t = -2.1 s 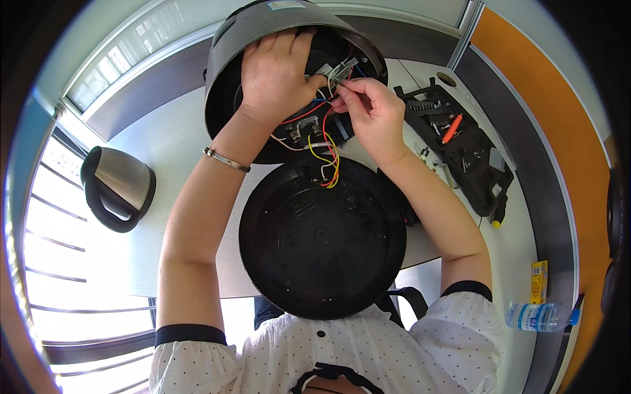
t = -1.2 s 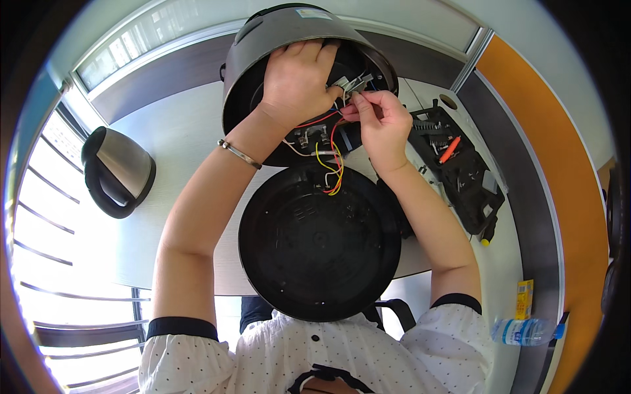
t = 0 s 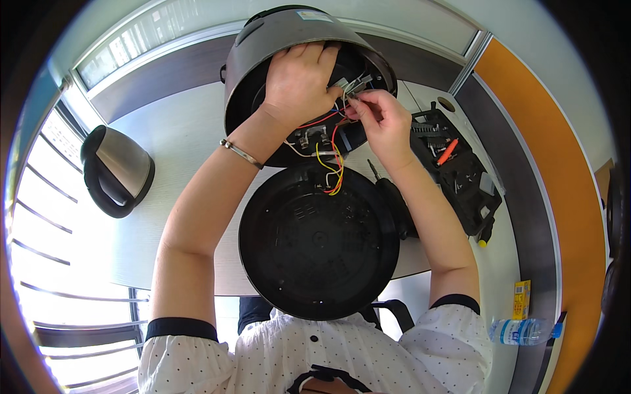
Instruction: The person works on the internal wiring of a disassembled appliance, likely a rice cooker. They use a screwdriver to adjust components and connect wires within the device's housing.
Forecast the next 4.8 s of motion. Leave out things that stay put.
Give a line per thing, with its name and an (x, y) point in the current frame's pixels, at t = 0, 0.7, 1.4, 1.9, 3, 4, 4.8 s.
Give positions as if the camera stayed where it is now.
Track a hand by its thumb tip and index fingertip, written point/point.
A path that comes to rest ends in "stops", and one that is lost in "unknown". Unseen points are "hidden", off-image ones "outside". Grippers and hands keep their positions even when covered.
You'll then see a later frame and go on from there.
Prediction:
black and red electric screwdriver: (396, 207) (396, 207) (396, 207) (396, 207) (412, 214) (441, 191) (419, 173)
right hand: (352, 102)/(358, 100) (350, 96)/(362, 106) (365, 82)/(348, 110) (375, 79)/(350, 114) (429, 226)/(425, 205) (433, 225)/(432, 209) (410, 211)/(417, 187)

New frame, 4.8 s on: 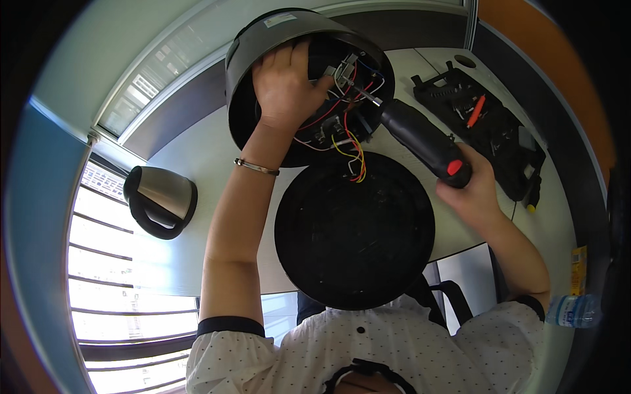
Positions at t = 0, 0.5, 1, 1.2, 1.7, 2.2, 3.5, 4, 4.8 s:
black and red electric screwdriver: (427, 142) (424, 138) (425, 138) (425, 137) (424, 137) (424, 134) (445, 137) (446, 177) (441, 177)
left hand: (326, 78)/(310, 40) (326, 77)/(311, 40) (325, 77)/(312, 40) (326, 77)/(312, 40) (326, 77)/(311, 40) (327, 77)/(312, 39) (325, 75)/(307, 41) (317, 77)/(302, 42) (304, 85)/(286, 47)
right hand: (440, 185)/(443, 157) (438, 182)/(441, 159) (438, 181)/(441, 158) (437, 179)/(442, 159) (434, 176)/(440, 159) (431, 173)/(439, 157) (460, 173)/(465, 152) (464, 196)/(468, 178) (452, 212)/(451, 175)

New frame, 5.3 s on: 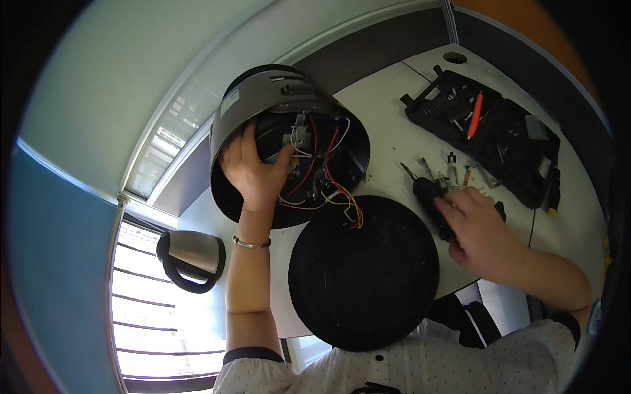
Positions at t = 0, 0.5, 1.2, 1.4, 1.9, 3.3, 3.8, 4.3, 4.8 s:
round black base cover: (364, 273) (354, 276) (339, 276) (333, 280) (328, 281) (333, 278) stops
black and red electric screwdriver: (437, 208) (447, 229) stops
small metal screw: hidden hidden hidden hidden hidden hidden (345, 144) (327, 143) (322, 135)
left hand: (287, 146)/(256, 117) (287, 141)/(257, 114) (287, 138)/(253, 116) (286, 136)/(254, 114) (290, 134)/(260, 110) (297, 137)/(269, 108) (300, 137)/(270, 107) (295, 138)/(267, 108) (292, 139)/(264, 108)
right hand: (454, 247)/(444, 201) (421, 260)/(414, 229) (401, 251)/(408, 244) (380, 272)/(392, 268) (380, 282)/(386, 272) (367, 188)/(363, 184) (352, 149)/(354, 143) (331, 152)/(337, 146) (327, 145)/(333, 139)

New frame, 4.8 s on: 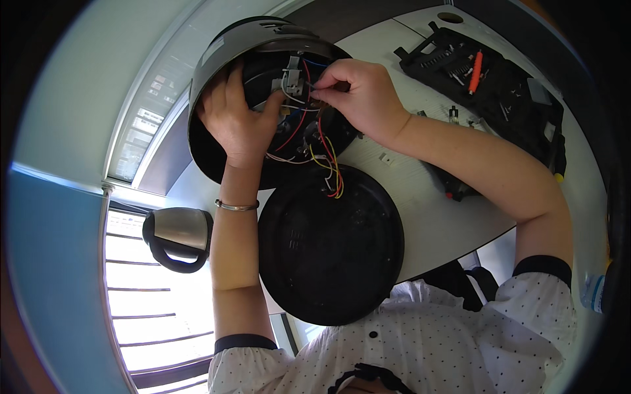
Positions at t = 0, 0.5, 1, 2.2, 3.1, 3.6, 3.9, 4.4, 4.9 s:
small metal screw: (309, 86) (304, 95) (303, 97) hidden hidden hidden hidden hidden (324, 86)
left hand: (276, 93)/(242, 62) (274, 92)/(243, 61) (279, 92)/(246, 60) (281, 90)/(245, 58) (283, 90)/(249, 57) (286, 94)/(255, 51) (284, 92)/(253, 52) (281, 86)/(248, 54) (286, 84)/(248, 53)
right hand: (315, 96)/(321, 90) (312, 101)/(316, 96) (308, 104)/(315, 99) (306, 101)/(314, 95) (318, 108)/(313, 101) (324, 110)/(317, 104) (324, 108)/(315, 99) (322, 100)/(322, 94) (328, 89)/(325, 85)

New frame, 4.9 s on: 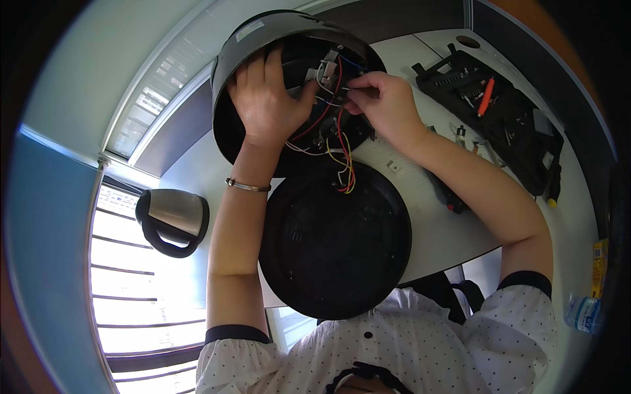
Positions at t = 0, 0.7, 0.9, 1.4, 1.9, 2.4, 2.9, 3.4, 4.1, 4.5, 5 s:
small metal screw: (346, 89) (332, 84) (330, 85) (328, 86) hidden hidden hidden hidden hidden (331, 78) hidden
right hand: (350, 92)/(347, 87) (337, 91)/(336, 91) (335, 90)/(337, 89) (333, 90)/(334, 89) (335, 90)/(338, 86) (336, 90)/(340, 86) (333, 89)/(338, 83) (334, 92)/(336, 89) (331, 93)/(337, 87) (332, 84)/(336, 81) (347, 73)/(352, 73)

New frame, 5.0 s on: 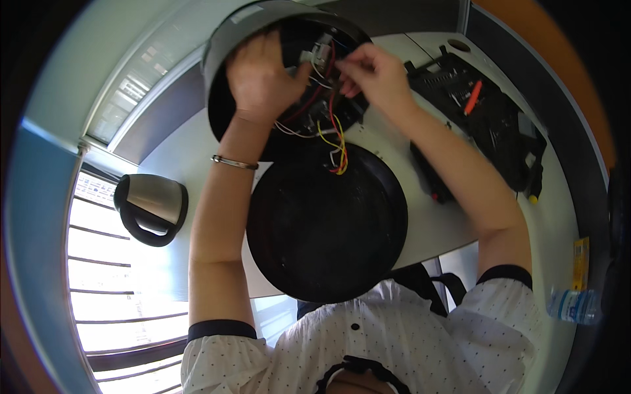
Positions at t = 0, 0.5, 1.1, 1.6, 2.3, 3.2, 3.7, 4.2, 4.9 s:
right hand: (340, 65)/(344, 65) (441, 117)/(442, 116) (429, 124)/(429, 119) (432, 130)/(430, 124) (464, 137)/(462, 134) (360, 85)/(360, 79) (324, 74)/(327, 68) stops

